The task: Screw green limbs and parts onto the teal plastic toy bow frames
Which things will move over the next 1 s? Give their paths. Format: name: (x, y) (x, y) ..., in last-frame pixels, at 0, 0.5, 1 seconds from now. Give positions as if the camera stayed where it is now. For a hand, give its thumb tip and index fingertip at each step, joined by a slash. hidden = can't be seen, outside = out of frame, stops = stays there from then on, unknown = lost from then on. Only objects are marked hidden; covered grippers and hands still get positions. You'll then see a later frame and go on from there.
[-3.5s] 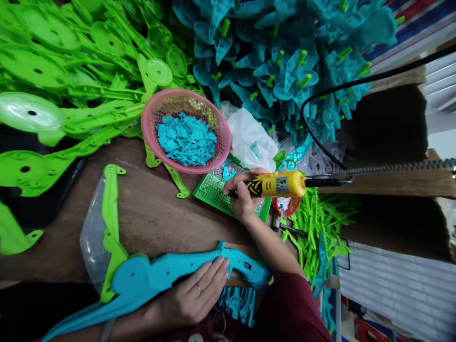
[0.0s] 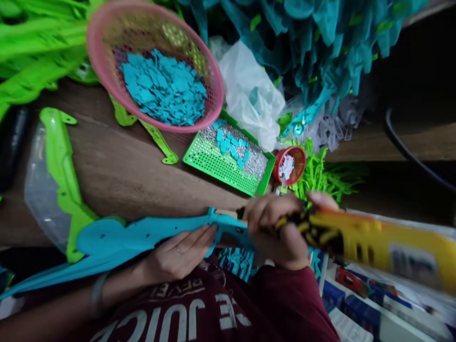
yellow electric screwdriver: (367, 242) (280, 327) hidden
right hand: (273, 219)/(272, 203) (211, 292)/(233, 278) unknown

